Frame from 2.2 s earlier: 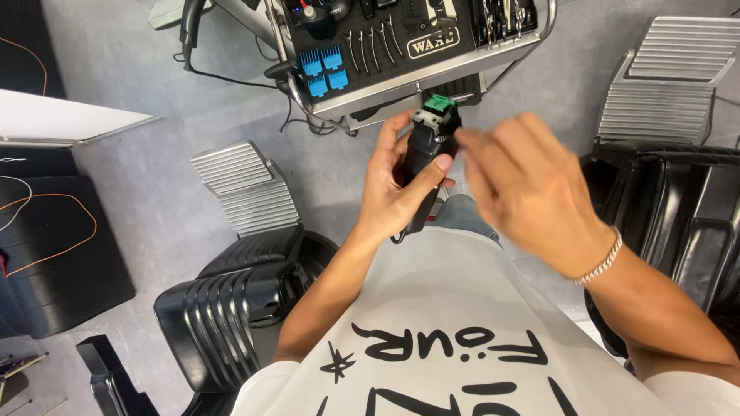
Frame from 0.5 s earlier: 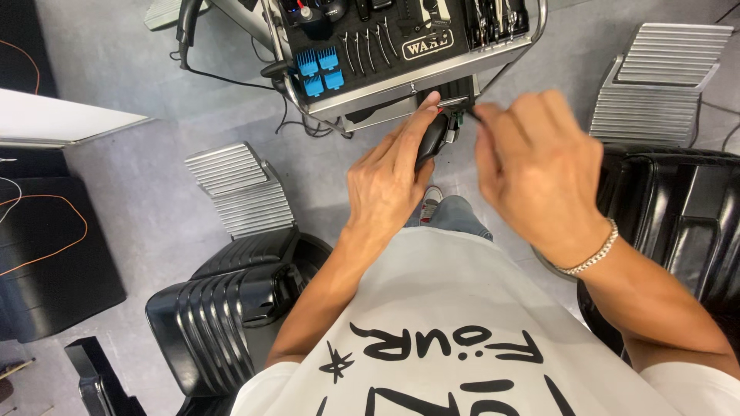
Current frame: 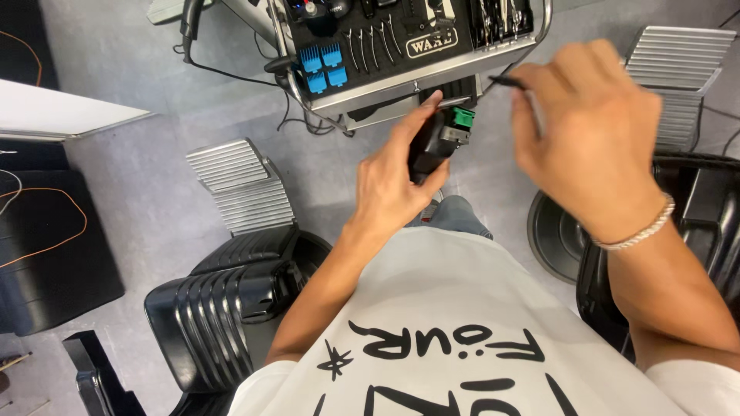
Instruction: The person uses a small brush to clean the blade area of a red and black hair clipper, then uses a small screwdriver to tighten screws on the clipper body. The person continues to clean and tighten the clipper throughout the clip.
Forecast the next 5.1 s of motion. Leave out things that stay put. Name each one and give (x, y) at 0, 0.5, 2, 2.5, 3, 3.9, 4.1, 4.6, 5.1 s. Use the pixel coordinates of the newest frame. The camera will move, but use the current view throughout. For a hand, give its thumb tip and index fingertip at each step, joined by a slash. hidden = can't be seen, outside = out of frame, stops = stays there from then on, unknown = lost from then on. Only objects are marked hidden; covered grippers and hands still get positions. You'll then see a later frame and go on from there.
red and black hair clipper: (435, 143) (423, 160) (412, 162) (429, 157) (426, 143) (416, 134) (419, 135) (406, 138) (413, 142)
small black cleaning brush: (506, 82) (475, 131) (464, 128) (466, 118) (468, 105) (454, 117) (434, 133) (458, 121) (439, 139)
left hand: (443, 160)/(424, 104) (424, 153)/(430, 87) (397, 136)/(429, 105) (444, 154)/(432, 126) (449, 156)/(420, 109) (433, 140)/(406, 102) (437, 146)/(409, 107) (427, 144)/(392, 110) (425, 151)/(394, 131)
right hand: (515, 102)/(512, 87) (486, 138)/(485, 121) (481, 140)/(475, 120) (476, 136)/(462, 121) (486, 122)/(476, 105) (466, 138)/(460, 122) (452, 148)/(448, 135) (473, 130)/(469, 120) (470, 143)/(457, 133)

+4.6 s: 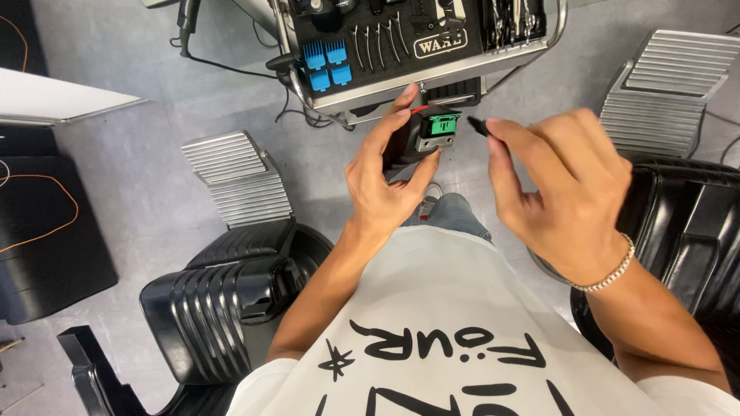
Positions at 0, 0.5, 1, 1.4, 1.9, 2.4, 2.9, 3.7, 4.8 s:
red and black hair clipper: (419, 139) (426, 144) (432, 152) (425, 139) (426, 144) (422, 138) (388, 149) (404, 158) (382, 103)
small black cleaning brush: (479, 126) (457, 145) (478, 136) (475, 146) (488, 127) (461, 129) (488, 98) (469, 47) (436, 30)
small ring-handled screwdriver: hidden hidden hidden hidden hidden hidden (447, 0) (447, 0) outside
left hand: (439, 146)/(406, 110) (437, 153)/(409, 132) (434, 160)/(414, 144) (448, 148)/(413, 99) (450, 147)/(415, 106) (445, 144)/(412, 101) (363, 120)/(398, 105) (381, 138)/(416, 141) (350, 88)/(388, 78)
right hand: (493, 135)/(492, 126) (490, 149)/(480, 140) (500, 128)/(493, 125) (476, 144)/(482, 133) (491, 141)/(483, 130) (470, 141)/(469, 133) (493, 105)/(495, 99) (470, 50)/(470, 57) (469, 3)/(476, 6)

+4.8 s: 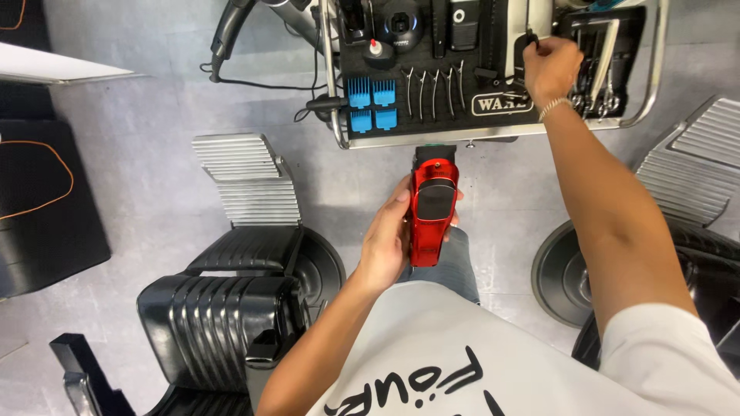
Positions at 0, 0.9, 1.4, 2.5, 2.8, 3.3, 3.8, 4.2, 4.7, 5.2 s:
red and black hair clipper: (432, 208) (495, 272) (488, 263) (493, 275) (494, 275) (501, 275) (499, 271) (491, 261) (495, 267) (499, 274)
small ring-handled screwdriver: (530, 46) outside outside outside outside outside outside outside outside outside
left hand: (402, 191)/(442, 175) (509, 295)/(493, 242) (500, 283)/(477, 230) (510, 293)/(499, 239) (511, 295)/(491, 239) (515, 298)/(508, 255) (512, 294)/(506, 255) (503, 280)/(479, 231) (509, 288)/(489, 235) (509, 297)/(508, 251)
right hand: (530, 45)/(536, 49) (573, 303)/(584, 325) (572, 319)/(584, 340) (578, 328)/(590, 327) (573, 331)/(595, 334) (601, 329)/(611, 342) (573, 327)/(582, 356) (566, 328)/(574, 340) (598, 347)/(591, 322) (593, 331)/(579, 336)

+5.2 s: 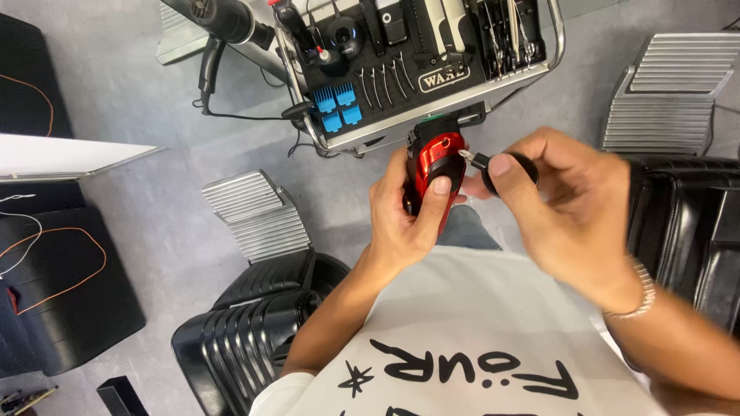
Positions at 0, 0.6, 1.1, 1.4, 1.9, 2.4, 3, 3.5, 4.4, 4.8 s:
small ring-handled screwdriver: (503, 170) (484, 174) (493, 165) (490, 151) (485, 171) (478, 177) (486, 161) (486, 168) (483, 184) (485, 159)
left hand: (446, 176)/(439, 144) (452, 179)/(429, 142) (457, 174)/(422, 125) (450, 172)/(419, 129) (452, 176)/(454, 142) (453, 179)/(439, 134) (455, 173)/(430, 134) (456, 172)/(448, 131) (456, 178)/(424, 128) (453, 173)/(429, 128)
right hand: (495, 155)/(493, 169) (486, 162)/(486, 193) (477, 156)/(486, 164) (527, 164)/(505, 138) (485, 164)/(481, 178) (491, 161)/(482, 190) (506, 183)/(497, 161) (490, 163)/(475, 172) (495, 173)/(474, 194) (505, 172)/(499, 154)

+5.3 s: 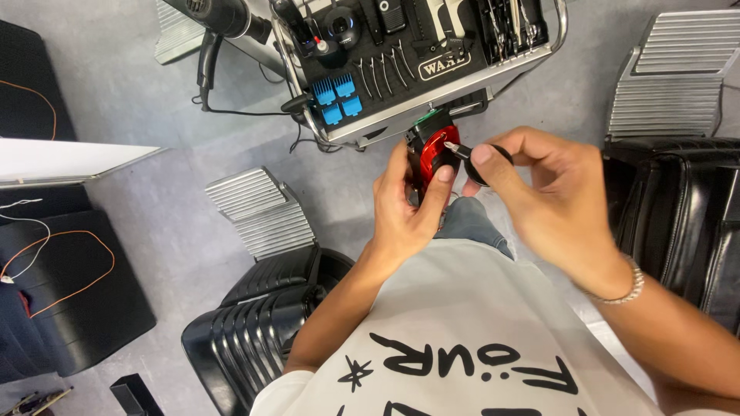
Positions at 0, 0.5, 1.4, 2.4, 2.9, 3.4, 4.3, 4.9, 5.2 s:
red and black hair clipper: (434, 153) (422, 147) (419, 145) (419, 144) (426, 149) (421, 149) stops
small ring-handled screwdriver: (480, 159) (465, 163) (460, 155) (467, 156) (476, 148) (466, 156) (472, 146) (464, 159) (457, 160)
left hand: (448, 168)/(438, 142) (441, 164)/(414, 117) (434, 164)/(417, 118) (440, 164)/(412, 116) (440, 166)/(425, 132) (439, 166)/(418, 124) (442, 163)/(419, 125) (441, 164)/(421, 121) (440, 160)/(416, 117)
right hand: (476, 152)/(472, 165) (474, 150)/(463, 179) (459, 149)/(450, 152) (457, 157)/(454, 160) (464, 148)/(474, 137) (463, 154)/(461, 165) (492, 159)/(475, 135) (462, 156)/(452, 161) (467, 148)/(453, 170)

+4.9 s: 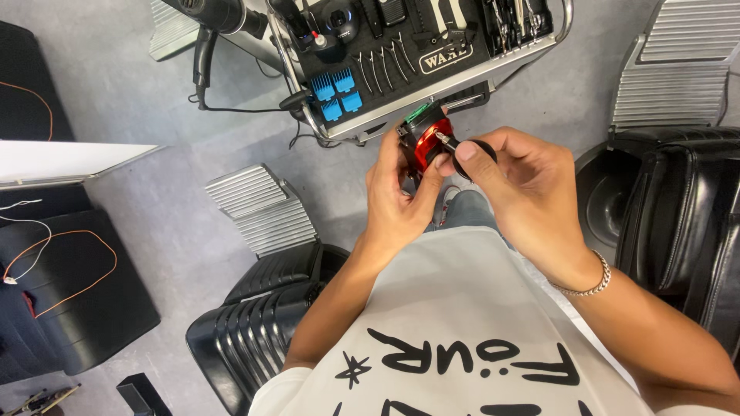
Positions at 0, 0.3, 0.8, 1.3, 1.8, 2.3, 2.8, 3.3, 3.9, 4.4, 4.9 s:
small ring-handled screwdriver: (467, 155) (460, 156) (468, 137) (473, 153) (473, 153) (475, 149) (482, 154) (475, 153) (470, 149) (487, 146) (469, 157)
right hand: (464, 152)/(455, 157) (470, 143)/(455, 166) (482, 145)/(480, 133) (466, 151)/(460, 151) (471, 147)/(458, 150) (463, 151)/(471, 149) (473, 150)/(474, 145) (475, 149)/(464, 148) (465, 148)/(459, 160) (482, 144)/(477, 127) (470, 150)/(455, 149)

